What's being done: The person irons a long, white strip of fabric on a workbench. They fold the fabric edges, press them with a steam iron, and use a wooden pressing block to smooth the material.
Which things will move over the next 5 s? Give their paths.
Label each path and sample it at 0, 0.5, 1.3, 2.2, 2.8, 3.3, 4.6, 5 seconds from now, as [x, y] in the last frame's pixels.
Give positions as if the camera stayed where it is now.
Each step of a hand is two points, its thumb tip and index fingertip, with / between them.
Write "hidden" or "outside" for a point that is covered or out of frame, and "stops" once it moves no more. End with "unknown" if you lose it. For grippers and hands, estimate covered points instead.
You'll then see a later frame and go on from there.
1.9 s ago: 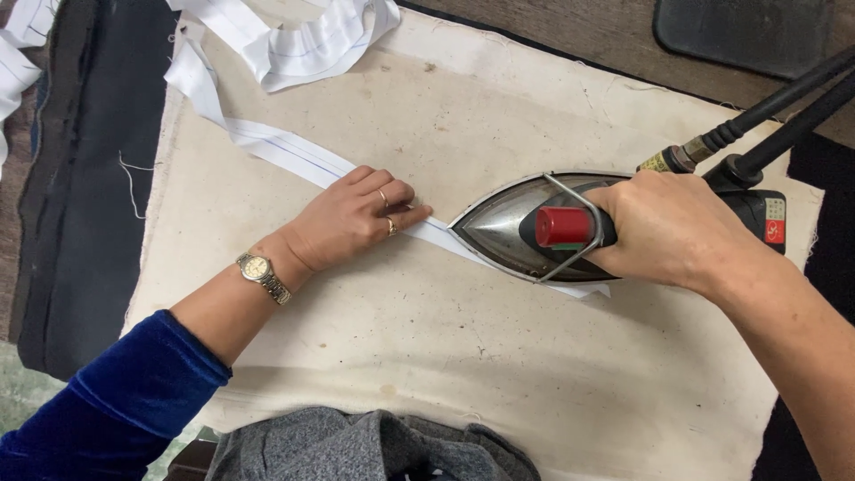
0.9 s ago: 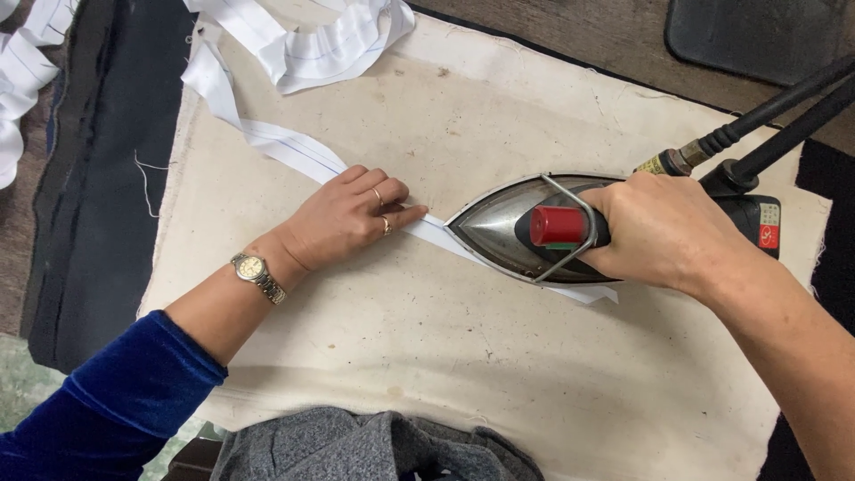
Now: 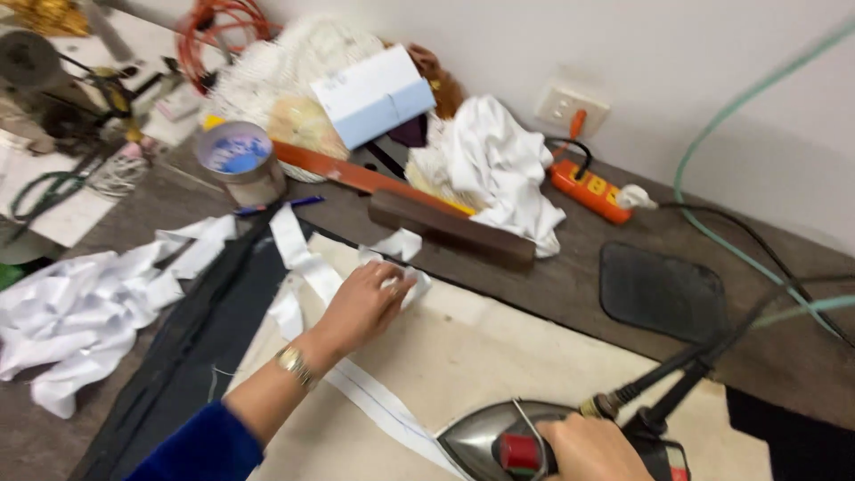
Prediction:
steam iron with red knob: [548, 448] [547, 457] [552, 461] [553, 460] [574, 470] outside outside outside
dark wooden pressing block: [452, 230] [446, 232] [349, 364] [339, 361] [356, 372] [379, 387] [463, 430] [498, 446]
left hand: [405, 291]/[415, 277] [441, 220]/[453, 203] [334, 386]/[358, 347] [328, 384]/[349, 351] [342, 392]/[372, 357] [362, 406]/[396, 372] [452, 452]/[477, 418] [484, 468]/[509, 433]
right hand: [542, 478]/[540, 467] [545, 478]/[544, 462] outside/[554, 477] [542, 475]/outside outside outside outside outside

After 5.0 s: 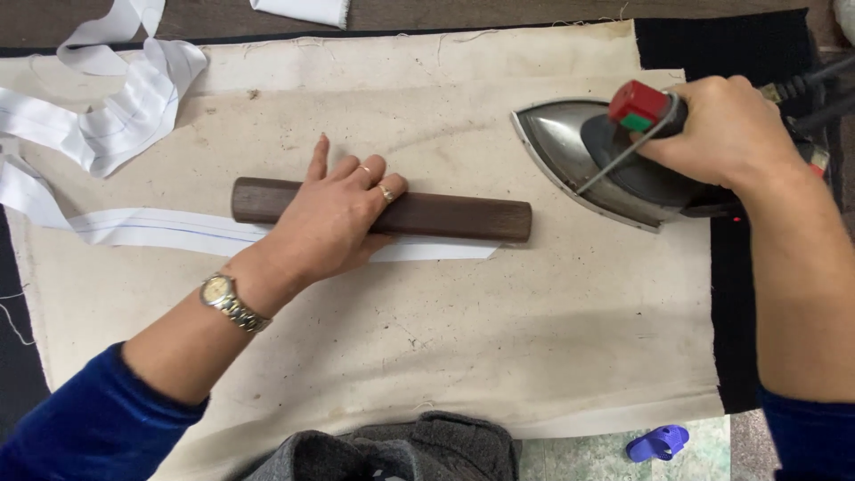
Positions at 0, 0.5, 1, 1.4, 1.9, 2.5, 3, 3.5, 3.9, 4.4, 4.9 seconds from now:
dark wooden pressing block: [382, 211] [326, 143] stops
white fabric strip with blue line: [234, 238] [234, 238] [236, 258] [407, 284] [402, 286] [396, 281] [372, 242] [403, 246] [388, 242] [404, 240] [410, 240]
left hand: [383, 239]/[393, 192] [331, 170]/[337, 112] [235, 253]/[223, 218] [278, 264]/[270, 219] [207, 273]/[207, 264] [211, 295]/[180, 260] [146, 195]/[127, 178] [182, 189]/[178, 164] [459, 246]/[468, 231] [478, 250]/[480, 239] [478, 261]/[474, 256]
right hand: [628, 135]/[663, 151] [516, 229]/[513, 229] [500, 258]/[502, 243] [646, 280]/[650, 278] [640, 280]/[642, 279] [638, 280]/[641, 278] [633, 278]/[635, 280] [669, 277]/[677, 262] [558, 264]/[538, 248] [551, 270]/[533, 256] [551, 270]/[533, 254]

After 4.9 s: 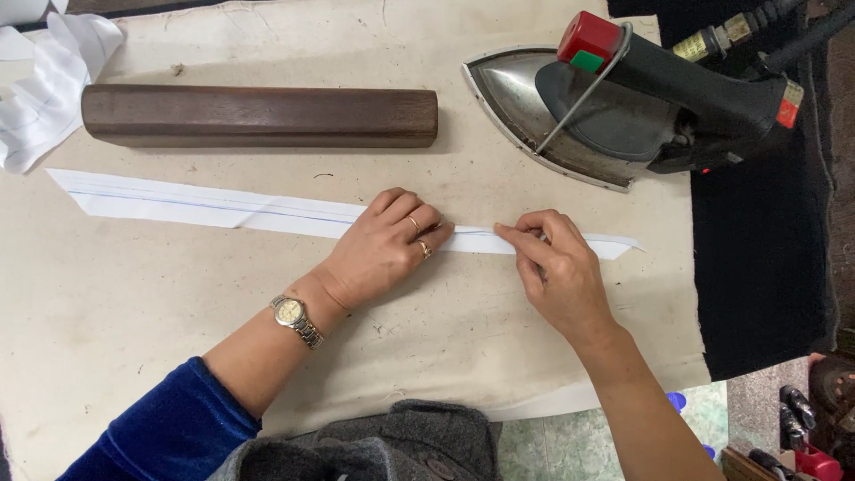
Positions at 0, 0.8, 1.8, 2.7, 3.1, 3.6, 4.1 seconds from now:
steam iron with red knob: [621, 107] [621, 107] [621, 107] [621, 105] [627, 150] [624, 153] [618, 155]
left hand: [442, 241]/[438, 236] [442, 259]/[441, 246] [451, 275]/[473, 229] [454, 281]/[468, 225] [452, 280]/[466, 225] [452, 281]/[466, 227] [454, 284]/[459, 233]
right hand: [520, 245]/[500, 230] [522, 248]/[502, 233] [523, 248]/[500, 231] [591, 95]/[638, 109] [637, 163]/[650, 158] [636, 172]/[640, 164] [638, 170]/[635, 170]

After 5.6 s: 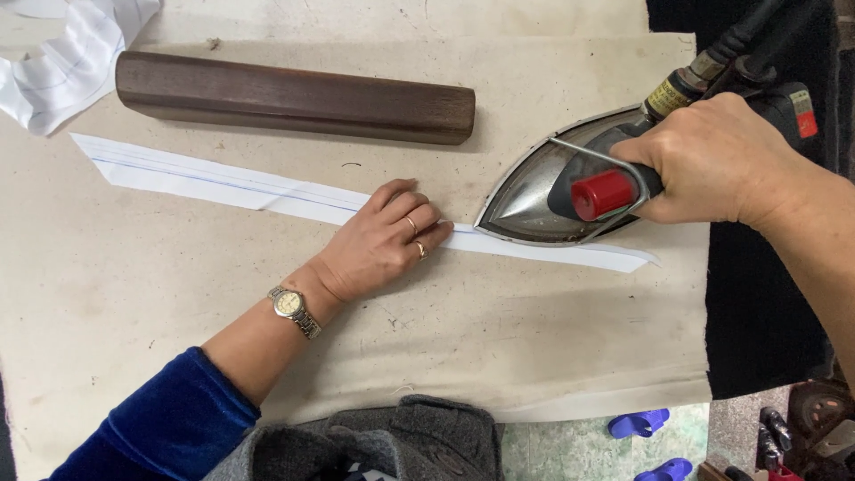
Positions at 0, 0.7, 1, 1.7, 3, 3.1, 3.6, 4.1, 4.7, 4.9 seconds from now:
steam iron with red knob: [631, 174] [614, 175] [609, 174] [611, 173] [590, 174] [587, 174] [586, 174] [586, 173] [568, 176] [566, 177]
white fabric strip with blue line: [350, 207] [350, 208] [389, 221] [322, 202] [325, 203] [322, 201] [400, 230] [401, 229] [399, 233] [383, 228]
left hand: [435, 226]/[448, 223] [434, 226]/[447, 224] [376, 193]/[405, 182] [412, 217]/[424, 216] [412, 225]/[422, 221] [408, 230]/[427, 217] [385, 219]/[402, 213] [386, 221]/[404, 211] [384, 221]/[407, 208] [363, 208]/[391, 197]
right hand: [638, 194]/[641, 183] [613, 195]/[632, 189] [608, 198]/[630, 188] [609, 196]/[625, 189] [589, 196]/[611, 189] [587, 194]/[611, 192] [587, 199]/[609, 186] [587, 197]/[613, 189] [572, 194]/[594, 190] [571, 196]/[591, 190]

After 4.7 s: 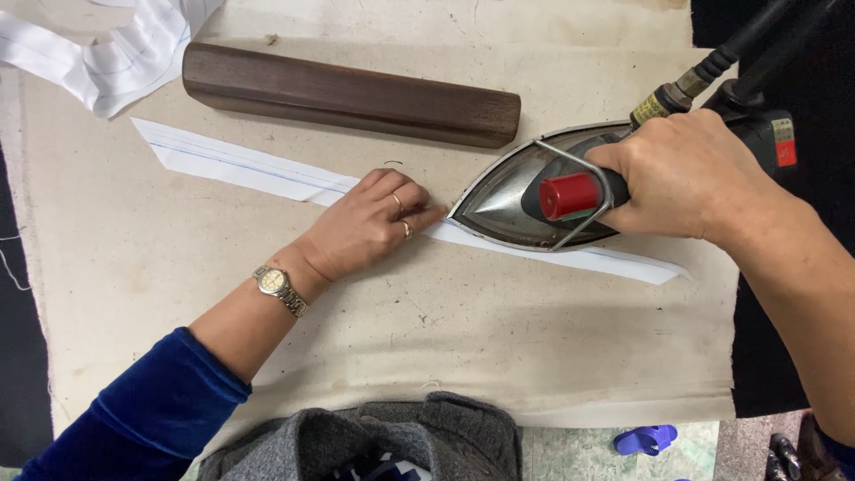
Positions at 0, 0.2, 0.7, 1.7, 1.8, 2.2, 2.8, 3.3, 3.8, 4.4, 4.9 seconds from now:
steam iron with red knob: [608, 183] [605, 184] [606, 183] [592, 187] [594, 182] [594, 184] [593, 185] [586, 183] [568, 183] [565, 181] [554, 181]
dark wooden pressing block: [351, 95] [351, 95] [351, 95] [351, 95] [354, 95] [333, 29] stops
white fabric strip with blue line: [438, 230] [424, 224] [424, 225] [406, 218] [406, 218] [407, 218] [410, 220] [408, 220] [408, 222] [401, 220] [400, 220]
left hand: [422, 217]/[446, 206] [404, 204]/[433, 195] [402, 208]/[423, 203] [384, 146]/[402, 105] [354, 101]/[397, 66] [399, 190]/[414, 169] [385, 204]/[399, 202] [387, 204]/[397, 202] [385, 202]/[398, 200] [368, 197]/[383, 194] [367, 198]/[382, 195]
right hand: [610, 201]/[634, 198] [609, 203]/[631, 199] [604, 204]/[626, 197] [595, 206]/[610, 205] [596, 201]/[612, 201] [594, 200]/[614, 201] [589, 199]/[610, 201] [578, 201]/[598, 196] [561, 196]/[575, 197] [557, 196]/[575, 198] [546, 196]/[558, 190]

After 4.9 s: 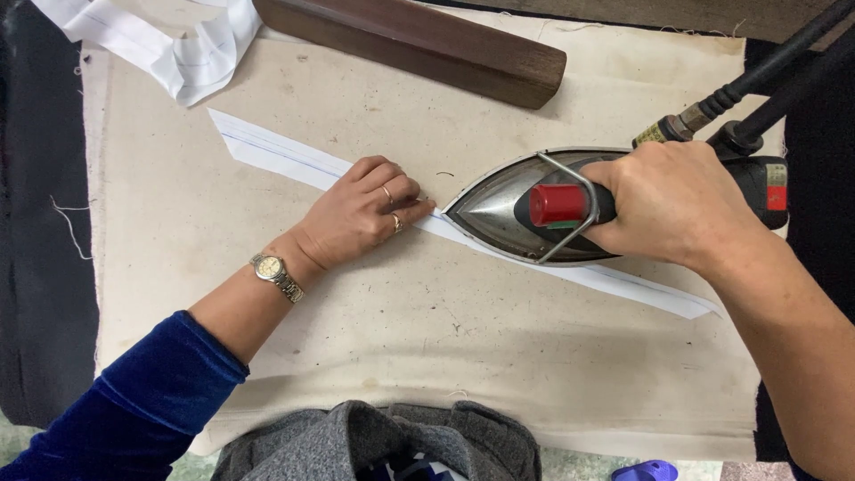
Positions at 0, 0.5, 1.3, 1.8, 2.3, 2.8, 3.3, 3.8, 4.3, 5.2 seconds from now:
steam iron with red knob: [601, 206] [594, 203] [580, 200] [576, 200] [577, 200] [565, 197] stops
dark wooden pressing block: [409, 45] [409, 45] [409, 45] [409, 45] [409, 45] [409, 45] [411, 38] [384, 48] [254, 115] [256, 120]
white fabric strip with blue line: [448, 228] [441, 227] [437, 227] [427, 223] stops
left hand: [417, 203]/[432, 202] [398, 193]/[421, 195] [401, 198]/[416, 197] [385, 193]/[401, 189] [385, 191]/[398, 191] [386, 193]/[396, 191] [368, 80]/[387, 21] [393, 96]/[426, 29] [273, 160]/[304, 105] [275, 162]/[307, 108]
right hand: [592, 220]/[604, 214] [585, 219]/[597, 216] [570, 212]/[583, 214] [568, 212]/[579, 214] [572, 212]/[579, 211] [557, 209]/[560, 206] [545, 229]/[554, 206] [541, 223]/[560, 215] [560, 211]/[569, 219] [563, 208]/[574, 216]

